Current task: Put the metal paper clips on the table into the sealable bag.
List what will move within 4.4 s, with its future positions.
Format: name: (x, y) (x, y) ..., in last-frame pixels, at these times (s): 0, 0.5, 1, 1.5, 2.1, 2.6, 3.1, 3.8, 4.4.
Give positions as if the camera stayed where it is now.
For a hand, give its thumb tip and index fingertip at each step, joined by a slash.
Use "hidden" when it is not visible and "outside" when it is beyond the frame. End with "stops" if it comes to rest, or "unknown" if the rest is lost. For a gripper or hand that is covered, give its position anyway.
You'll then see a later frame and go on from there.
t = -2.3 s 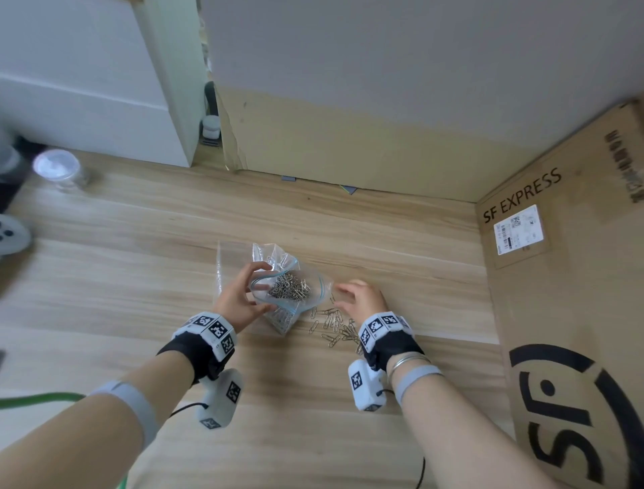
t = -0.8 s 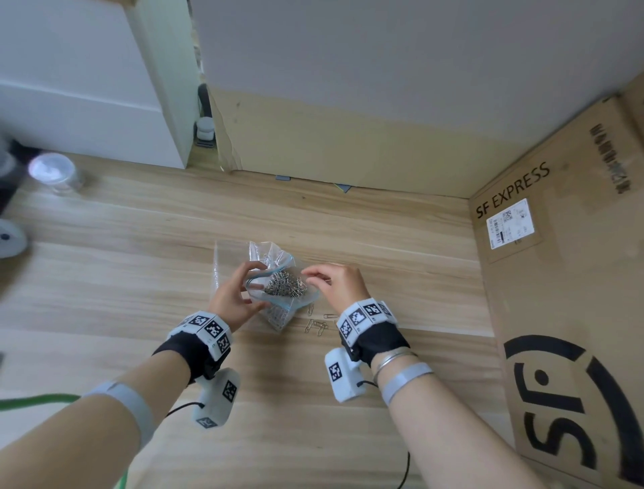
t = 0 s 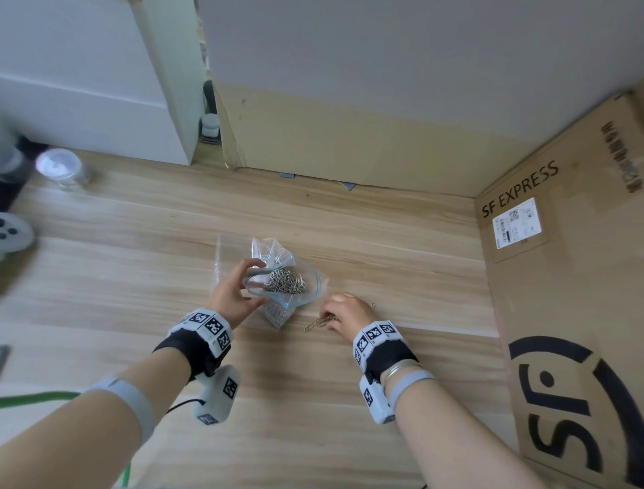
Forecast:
bunch of metal paper clips: (325, 321) (327, 319) (328, 314) (332, 315) (333, 318) (348, 327) stops
right hand: (326, 324)/(321, 315) (329, 318)/(325, 311) (332, 316)/(326, 297) (338, 314)/(334, 305) (342, 315)/(335, 315) (346, 287)/(339, 287) (322, 280)/(318, 279) (324, 313)/(329, 309) (328, 319)/(327, 316)

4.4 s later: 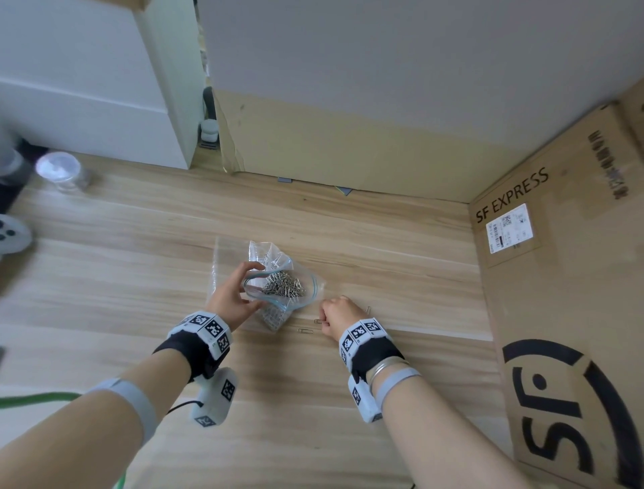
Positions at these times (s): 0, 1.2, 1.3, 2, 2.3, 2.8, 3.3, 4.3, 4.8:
bunch of metal paper clips: (341, 324) (341, 324) (341, 324) (343, 339) (343, 337) (339, 333) (333, 331) (326, 334) (326, 334)
right hand: (324, 322)/(323, 319) (304, 328)/(304, 325) (308, 328)/(311, 327) (343, 349)/(345, 314) (346, 341)/(344, 321) (345, 325)/(341, 320) (346, 325)/(345, 326) (350, 299)/(339, 285) (352, 317)/(345, 315)

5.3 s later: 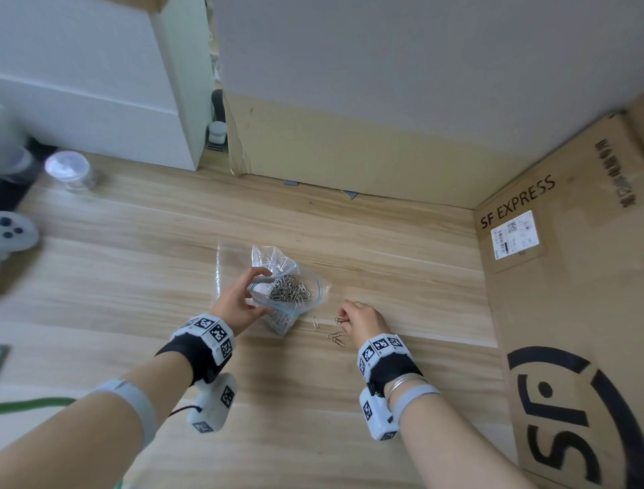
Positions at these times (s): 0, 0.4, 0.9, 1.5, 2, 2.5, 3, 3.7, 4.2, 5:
bunch of metal paper clips: (338, 338) (338, 338) (338, 338) (338, 338) (338, 338) (338, 338) (375, 335) (362, 336) (289, 283) hidden
right hand: (342, 322)/(341, 312) (343, 320)/(337, 317) (338, 325)/(329, 320) (321, 322)/(321, 321) (312, 284)/(309, 284) (365, 322)/(362, 311) (366, 340)/(364, 335) (366, 338)/(358, 336) (300, 293)/(299, 289) (336, 339)/(336, 337)

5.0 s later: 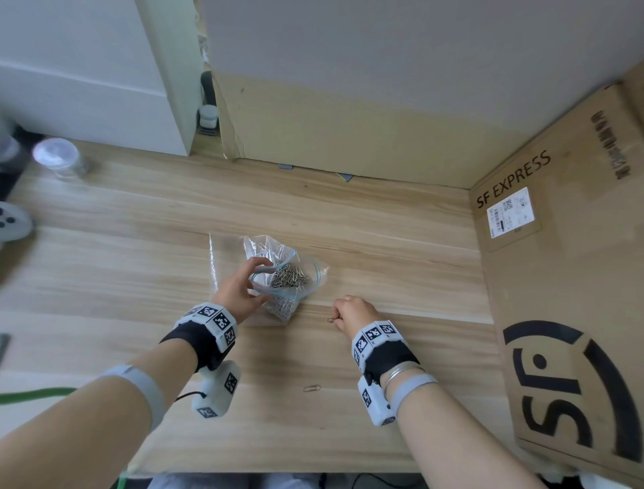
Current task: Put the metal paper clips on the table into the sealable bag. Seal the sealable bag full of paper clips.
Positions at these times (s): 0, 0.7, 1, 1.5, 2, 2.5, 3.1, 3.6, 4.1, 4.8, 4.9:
clear zip bag with blue seal: (284, 276) (281, 277) (282, 277) (284, 277) (285, 278) (285, 278) (281, 277) (283, 276) (294, 257) (321, 245) (320, 245)
single metal paper clip: (312, 388) (312, 388) (312, 388) (312, 388) (320, 385) (314, 330) (307, 264) hidden hidden hidden hidden
left hand: (269, 298)/(276, 267) (269, 298)/(275, 269) (269, 299)/(275, 269) (271, 299)/(276, 269) (267, 302)/(274, 270) (270, 300)/(276, 268) (272, 298)/(278, 264) (274, 298)/(277, 262) (309, 264)/(292, 213) (290, 232)/(289, 232) (288, 234)/(287, 231)
right hand: (335, 319)/(335, 318) (307, 271)/(305, 270) (359, 326)/(361, 318) (342, 350)/(333, 351) (309, 383)/(306, 378) (317, 335)/(316, 337) (309, 272)/(304, 273) (320, 274)/(320, 286) (292, 241)/(298, 239) (355, 233)/(377, 200) (343, 265)/(368, 230)

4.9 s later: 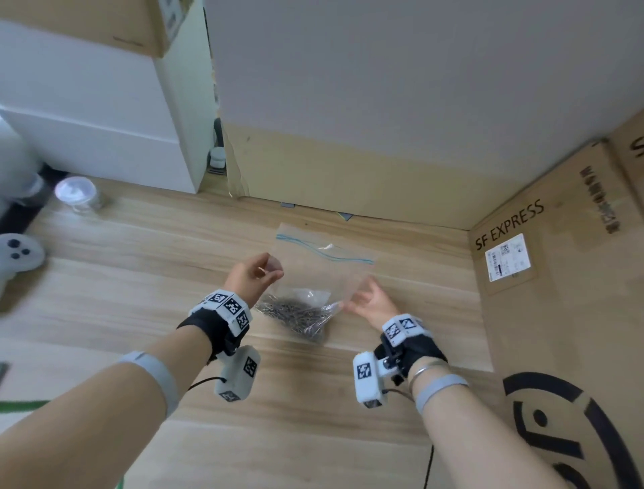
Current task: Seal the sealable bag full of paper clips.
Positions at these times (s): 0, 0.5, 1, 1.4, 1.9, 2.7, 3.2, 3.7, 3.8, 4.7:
clear zip bag with blue seal: (314, 285) (317, 283) (316, 285) (310, 291) stops
left hand: (283, 273)/(282, 272) (289, 286)/(293, 286) (280, 249)/(286, 252) (292, 260)/(299, 259) (290, 266)/(288, 269) (288, 262)/(291, 266) (288, 258)/(289, 267) (296, 265)/(298, 260) (296, 265)/(298, 262) (295, 256)/(289, 262)
right hand: (335, 307)/(362, 271) (350, 297)/(347, 295) (357, 252)/(359, 246) (293, 257)/(290, 247) (296, 262)/(297, 258) (295, 262)/(296, 260) (294, 264)/(295, 259) (298, 267)/(297, 261) (299, 268)/(297, 261) (314, 262)/(322, 266)

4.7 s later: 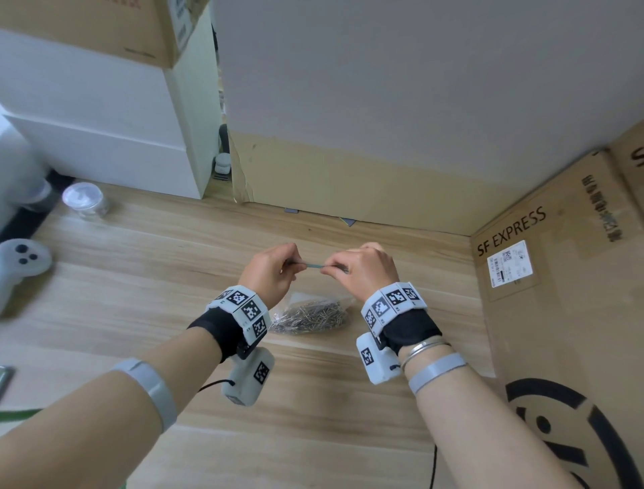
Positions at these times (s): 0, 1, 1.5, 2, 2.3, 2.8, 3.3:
clear zip bag with blue seal: (312, 298) (321, 296) (315, 285) (313, 293) (309, 293) (337, 264) (346, 250)
left hand: (300, 263)/(295, 269) (290, 256)/(284, 264) (287, 284)/(273, 245) (273, 277)/(281, 260) (281, 305)/(273, 268) (310, 244)/(306, 246) (320, 233)/(316, 232)
right hand: (320, 269)/(327, 273) (380, 269)/(383, 275) (353, 281)/(354, 275) (353, 287)/(359, 263) (340, 315)/(339, 297) (375, 258)/(373, 259) (376, 249)/(377, 247)

